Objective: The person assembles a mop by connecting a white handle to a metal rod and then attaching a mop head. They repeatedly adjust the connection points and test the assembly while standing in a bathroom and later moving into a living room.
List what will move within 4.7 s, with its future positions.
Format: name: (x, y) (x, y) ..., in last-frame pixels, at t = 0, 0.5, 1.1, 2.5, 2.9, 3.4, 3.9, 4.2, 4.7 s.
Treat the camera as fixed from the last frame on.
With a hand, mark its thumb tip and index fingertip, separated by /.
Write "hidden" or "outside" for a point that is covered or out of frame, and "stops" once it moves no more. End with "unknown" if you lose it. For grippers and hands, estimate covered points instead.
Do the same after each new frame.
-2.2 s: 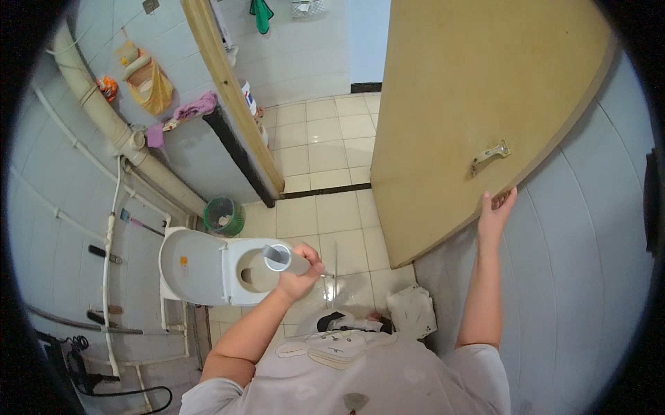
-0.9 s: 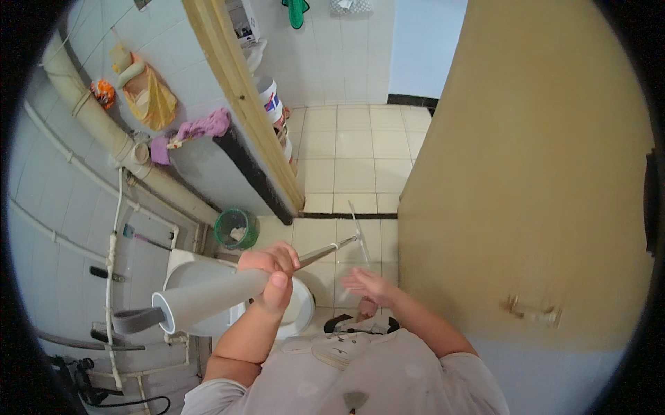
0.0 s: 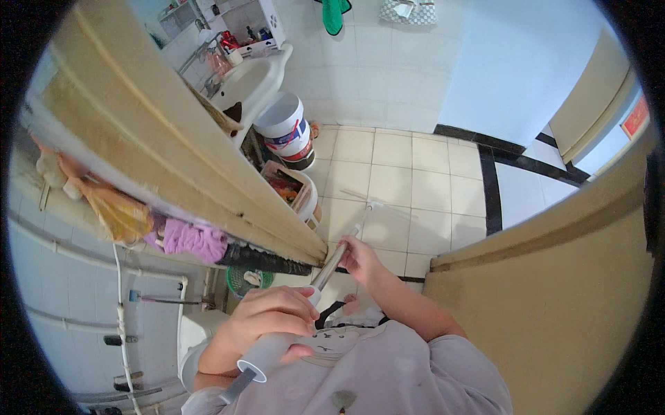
long-handled floor squeegee with white grip: (330, 267) (339, 135) (373, 99) (335, 114) (344, 92) (366, 91) (421, 110) (407, 105) (435, 118)
left hand: (316, 352)/(306, 326) (359, 129)/(352, 109) (397, 78)/(395, 67) (338, 94)/(331, 90) (358, 70)/(351, 66) (384, 67)/(377, 62) (453, 76)/(446, 71) (441, 78)/(437, 76) (463, 79)/(465, 81)
right hand: (345, 236)/(343, 240) (331, 143)/(330, 145) (359, 117)/(356, 119) (333, 133)/(333, 135) (341, 113)/(342, 115) (359, 116)/(361, 117) (406, 140)/(405, 143) (390, 133)/(391, 131) (420, 149)/(418, 152)

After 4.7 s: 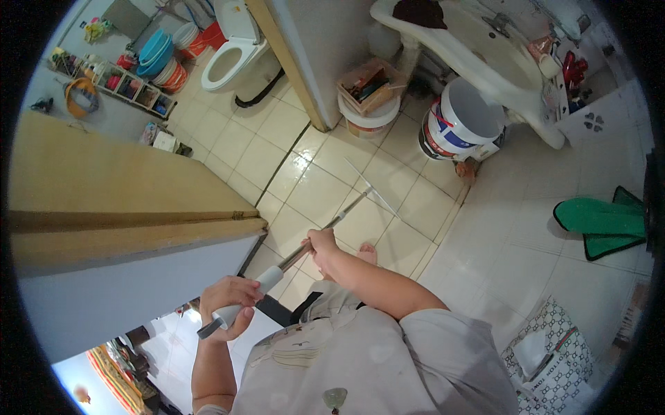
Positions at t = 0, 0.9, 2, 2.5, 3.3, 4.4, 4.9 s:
long-handled floor squeegee with white grip: (299, 253) (290, 242) (354, 245) (271, 246) (225, 217) (254, 216) (223, 204)
left hand: (256, 305)/(254, 306) (215, 286)/(207, 265) (312, 294)/(310, 288) (206, 295)/(196, 280) (153, 236)/(149, 238) (196, 246)/(194, 252) (129, 224)/(133, 228)
right hand: (310, 231)/(312, 229) (305, 226)/(307, 230) (360, 228)/(363, 229) (294, 225)/(298, 227) (251, 204)/(259, 203) (272, 205)/(275, 205) (252, 191)/(252, 194)

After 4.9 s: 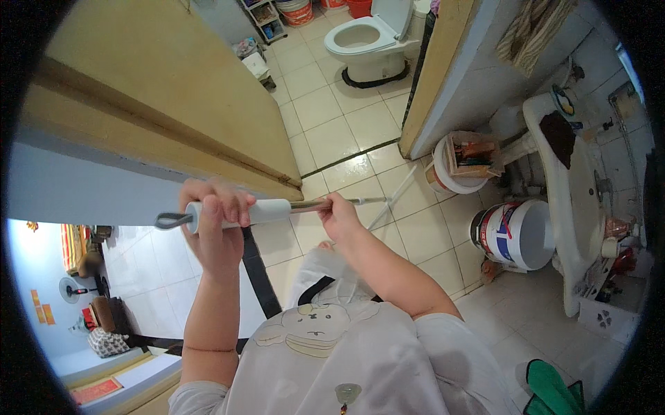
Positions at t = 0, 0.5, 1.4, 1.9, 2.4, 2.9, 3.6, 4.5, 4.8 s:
long-handled floor squeegee with white grip: (311, 205) (322, 130) (284, 49) (295, 94) (291, 99) (277, 63) (302, 26) (292, 26) (284, 27)
left hand: (213, 196)/(213, 199) (287, 50)/(280, 57) outside (270, 54)/(252, 65) (262, 61)/(250, 68) (231, 26)/(224, 35) outside outside outside
right hand: (329, 192)/(328, 195) (343, 150)/(340, 153) (301, 70)/(299, 74) (303, 118)/(303, 120) (299, 122)/(299, 121) (290, 82)/(292, 86) (316, 46)/(325, 51) (299, 48)/(303, 56) (292, 51)/(305, 65)

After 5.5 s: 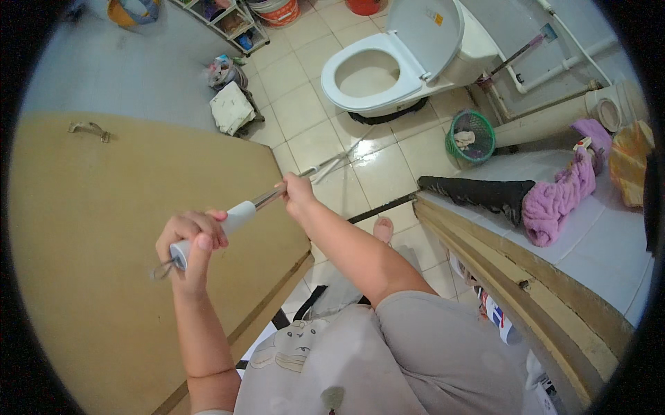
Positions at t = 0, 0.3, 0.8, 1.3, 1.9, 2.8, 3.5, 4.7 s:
long-handled floor squeegee with white grip: (269, 196) (261, 224) (267, 181) (277, 227) (321, 172) (329, 92) (348, 63) (269, 58)
left hand: (206, 234)/(200, 242) (145, 249)/(151, 247) (224, 241)/(227, 249) (166, 238)/(177, 249) (232, 168)/(227, 175) (249, 69)/(254, 57) (288, 3)/outside (212, 9)/(211, 13)
right hand: (283, 178)/(287, 174) (285, 207)/(288, 207) (277, 161)/(276, 163) (298, 212)/(300, 212) (341, 160)/(341, 162) (356, 110)/(356, 114) (372, 97)/(368, 96) (309, 86)/(312, 81)

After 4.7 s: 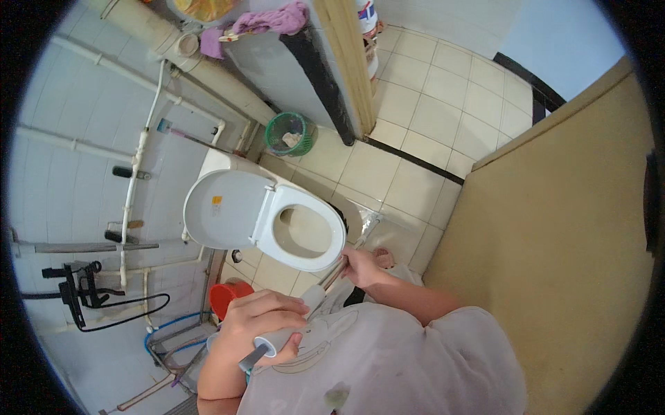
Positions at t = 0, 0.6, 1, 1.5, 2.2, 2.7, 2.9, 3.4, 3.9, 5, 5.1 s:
long-handled floor squeegee with white grip: (335, 274) (368, 274) (316, 348) (319, 322) (319, 383) (313, 379) (296, 388) (290, 376) (243, 384) (225, 390) (225, 382)
left hand: (300, 331)/(305, 323) (336, 339)/(340, 334) (278, 400)/(279, 398) (303, 376)/(299, 371) outside outside outside (248, 411)/(249, 410) outside (181, 411)/(183, 411) (178, 402)/(182, 403)
right hand: (342, 247)/(336, 249) (375, 243)/(379, 238) (334, 310)/(337, 304) (327, 290)/(330, 286) (328, 351)/(330, 345) (326, 342)/(326, 341) (308, 356)/(313, 350) (309, 345)/(311, 341) (260, 357)/(264, 352) (245, 367)/(245, 368) (247, 358)/(246, 359)

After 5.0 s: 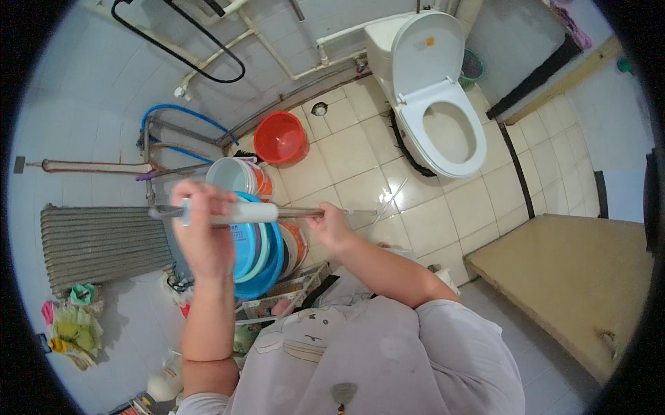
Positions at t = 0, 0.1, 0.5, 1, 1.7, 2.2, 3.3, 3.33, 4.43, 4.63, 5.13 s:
long-handled floor squeegee with white grip: (299, 212) (310, 200) (310, 148) (275, 96) (273, 51) (276, 51) (310, 81) (310, 81) (307, 83) (299, 72) (292, 77)
left hand: (199, 193)/(199, 199) (224, 165)/(225, 175) (248, 71)/(242, 88) (217, 29)/(213, 43) outside/(227, 1) outside/(238, 9) (319, 69)/(305, 70) (318, 70)/(303, 70) (285, 41)/(274, 44) (288, 32)/(273, 39) (267, 42)/(251, 42)
right hand: (319, 204)/(315, 205) (329, 195)/(324, 195) (327, 155)/(326, 156) (295, 114)/(293, 113) (286, 81)/(288, 82) (285, 79)/(286, 81) (317, 93)/(315, 95) (317, 94)/(315, 96) (313, 106)/(314, 108) (304, 93)/(304, 97) (299, 90)/(299, 97)

